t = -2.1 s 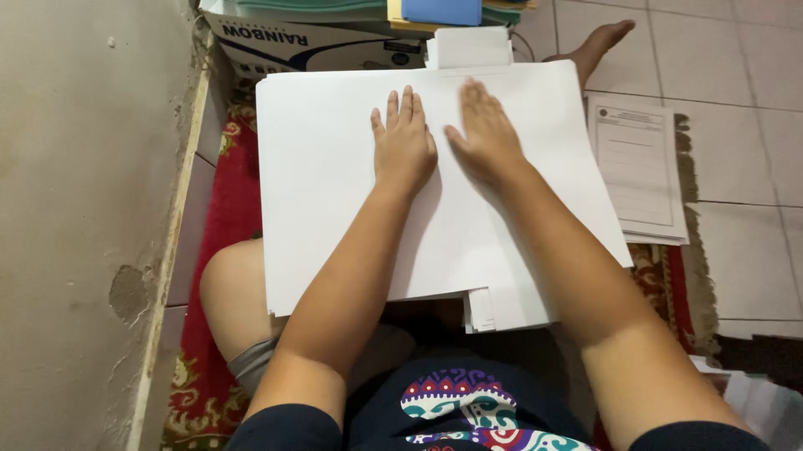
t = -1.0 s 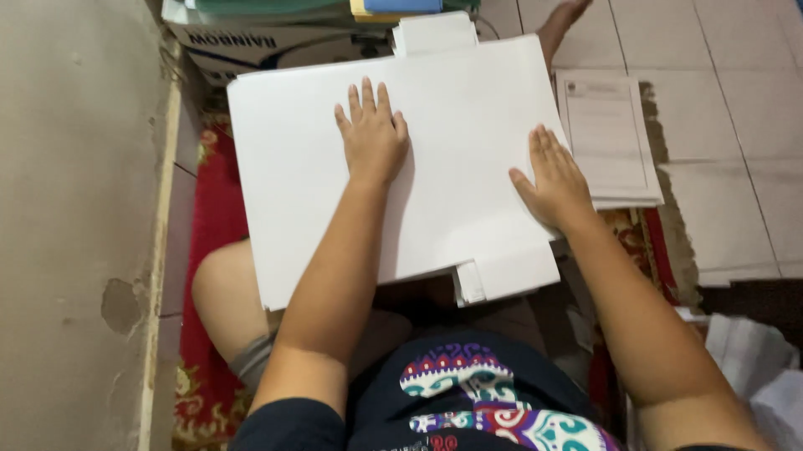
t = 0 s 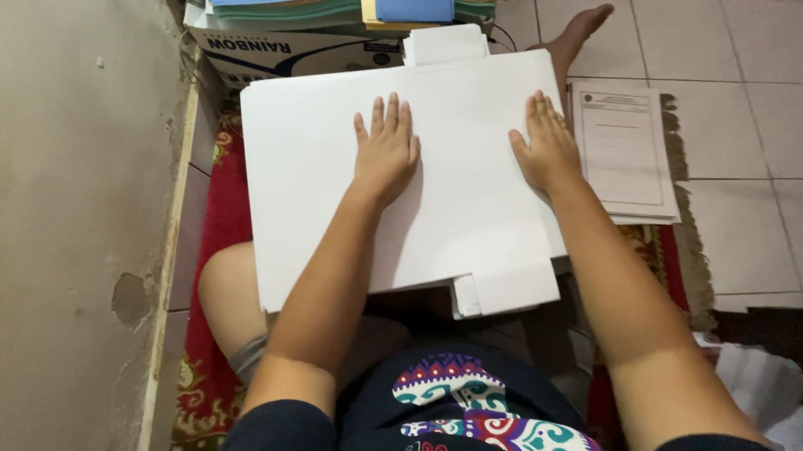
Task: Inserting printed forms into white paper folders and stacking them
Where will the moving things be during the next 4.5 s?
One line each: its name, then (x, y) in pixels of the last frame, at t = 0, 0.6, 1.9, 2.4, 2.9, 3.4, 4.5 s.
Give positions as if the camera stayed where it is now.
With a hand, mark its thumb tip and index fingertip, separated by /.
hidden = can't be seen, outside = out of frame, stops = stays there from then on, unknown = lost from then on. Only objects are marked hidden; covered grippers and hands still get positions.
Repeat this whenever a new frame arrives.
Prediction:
printed form sheet: (622, 150) (622, 150) (622, 150) (622, 150) (622, 150) (625, 157) (697, 121)
left hand: (416, 138)/(406, 108) (413, 125)/(410, 94) (439, 112)/(418, 78) (423, 103)/(404, 72) (492, 139)/(471, 103) (544, 152)/(546, 123) (527, 159)/(526, 143)
right hand: (510, 133)/(531, 101) (515, 129)/(534, 95) (505, 97)/(525, 58) (511, 117)/(531, 80) (534, 219)/(560, 174) (613, 189)/(608, 188) (773, 122)/(766, 116)

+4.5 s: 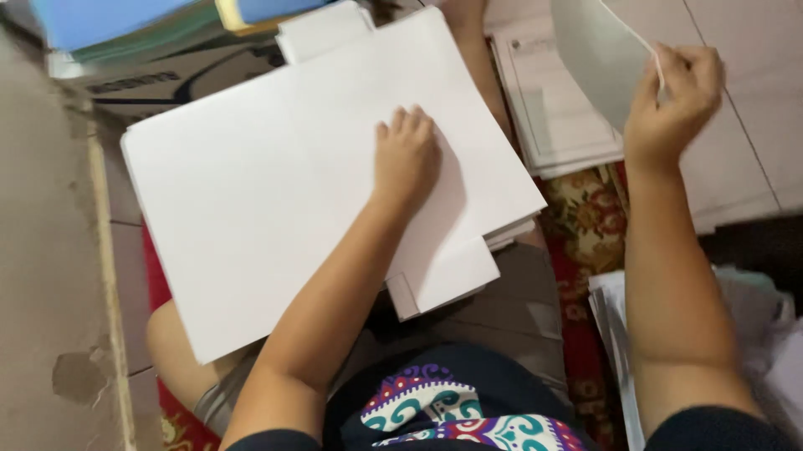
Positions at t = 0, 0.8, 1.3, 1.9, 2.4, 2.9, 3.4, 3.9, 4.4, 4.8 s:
white paper folder: (329, 182) (329, 182) (347, 178) (349, 178) (338, 186) (330, 188) (314, 188) (247, 220) (248, 217) (241, 206)
printed form sheet: (602, 56) (394, 110) (404, 148) (407, 151) (393, 159) (382, 160) (324, 146) hidden hidden hidden
white paper folder: hidden hidden hidden hidden hidden hidden (432, 154) (407, 172) (408, 164) (406, 160)
left hand: (430, 143)/(426, 126) (308, 152)/(300, 102) (323, 169)/(301, 128) (326, 180)/(300, 133) (329, 178)/(304, 134) (329, 177)/(303, 136) (319, 169)/(316, 135) (95, 220)/(87, 199) (318, 129)/(306, 97) (275, 125)/(262, 92)
right hand: (661, 49)/(652, 45) (489, 160)/(511, 113) (477, 161)/(480, 121) (490, 162)/(491, 126) (466, 163)/(472, 129) (460, 168)/(452, 133) (367, 251)/(364, 200) (332, 277)/(322, 228) (350, 258)/(327, 216) (345, 254)/(322, 211)

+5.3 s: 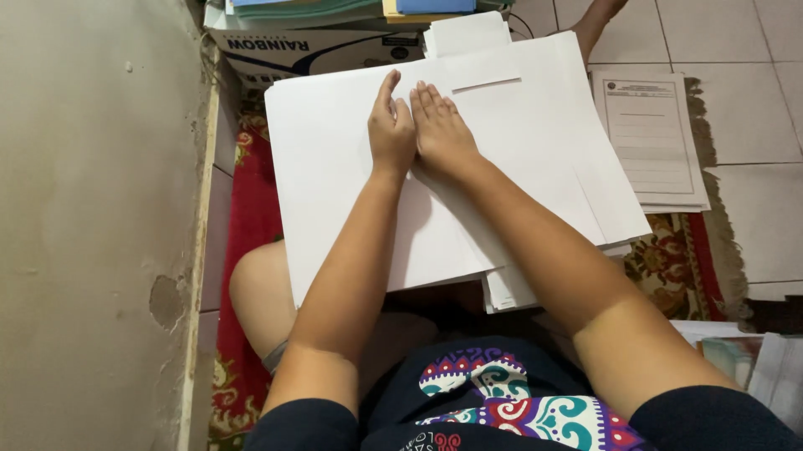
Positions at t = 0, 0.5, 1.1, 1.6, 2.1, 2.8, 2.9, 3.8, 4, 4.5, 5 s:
white paper folder: (527, 150) (527, 161) (518, 166) (505, 157) (508, 157) (504, 163) (507, 160) (532, 161) (545, 162) (538, 162) (534, 161)
left hand: (398, 102)/(395, 73) (444, 129)/(445, 99) (444, 126)/(437, 92) (443, 124)/(435, 91) (440, 124)/(429, 91) (438, 125)/(430, 92) (437, 121)/(428, 88) stops
right hand: (405, 145)/(414, 92) (495, 208)/(485, 171) (601, 220)/(591, 188) (535, 126)/(556, 94) (556, 183)/(566, 146) (527, 65)/(537, 33) (524, 73)/(539, 33) (561, 244)/(561, 231) (587, 246)/(556, 275) (480, 249)/(475, 239) (483, 239)/(493, 199)

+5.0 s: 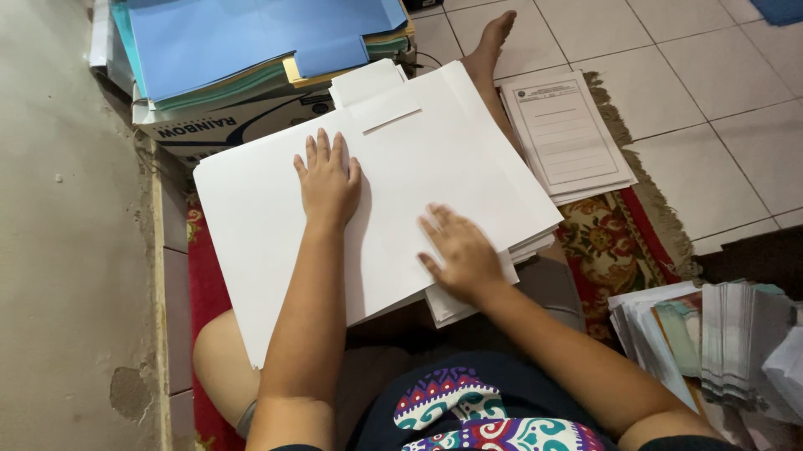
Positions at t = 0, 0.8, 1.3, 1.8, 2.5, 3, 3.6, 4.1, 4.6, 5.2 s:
left hand: (354, 161)/(340, 136) (355, 162)/(342, 138) (352, 166)/(341, 141) (352, 167)/(342, 143) (351, 165)/(337, 139) (352, 163)/(339, 137) (353, 161)/(338, 137) (351, 165)/(337, 140) (347, 159)/(331, 134) (404, 219)/(390, 190)
right hand: (419, 257)/(421, 219) (390, 237)/(391, 195) (384, 145)/(399, 109) (359, 124)/(369, 91) (350, 110)/(362, 103) (342, 96)/(341, 100) (468, 197)/(475, 160) (440, 133)/(453, 98) (357, 125)/(364, 84) (445, 156)/(462, 124)

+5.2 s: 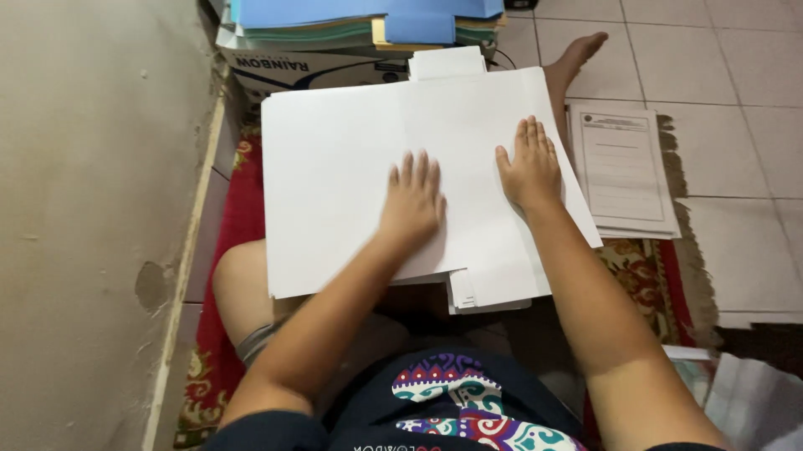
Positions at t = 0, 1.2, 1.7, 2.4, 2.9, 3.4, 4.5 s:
white paper folder: (496, 173) (491, 176) (485, 171) (468, 181) (490, 171) (495, 161) (495, 161)
left hand: (441, 197)/(436, 165) (435, 177)/(438, 146) (434, 174)/(431, 144) (431, 166)/(430, 135) (485, 142)/(462, 105) (487, 134)/(473, 103) (478, 142)/(469, 111)
right hand: (498, 150)/(523, 124) (503, 179)/(530, 153) (512, 195)/(538, 163) (487, 101)/(521, 74) (515, 213)/(544, 176) (600, 219)/(600, 216) (584, 219)/(585, 220)

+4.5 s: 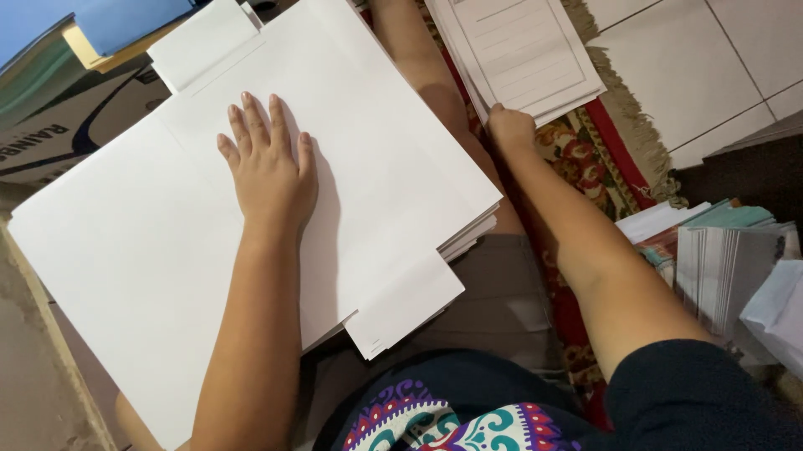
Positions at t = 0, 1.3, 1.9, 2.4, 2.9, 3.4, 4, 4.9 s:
printed form sheet: (517, 40) (519, 51) (520, 57) (521, 51) (523, 54) (522, 50) (525, 23) (281, 109)
left hand: (307, 136)/(274, 100) (301, 137)/(275, 98) (301, 138)/(274, 98) (298, 139)/(274, 100) (298, 138)/(274, 99) (298, 138)/(275, 98) (297, 137)/(272, 98) (256, 137)/(236, 103)
right hand: (501, 119)/(502, 118) (496, 143)/(507, 134) (497, 147)/(505, 131) (513, 132)/(503, 136) (504, 137)/(506, 123) (520, 130)/(515, 125) (554, 79)/(550, 71) (352, 256)/(349, 202)

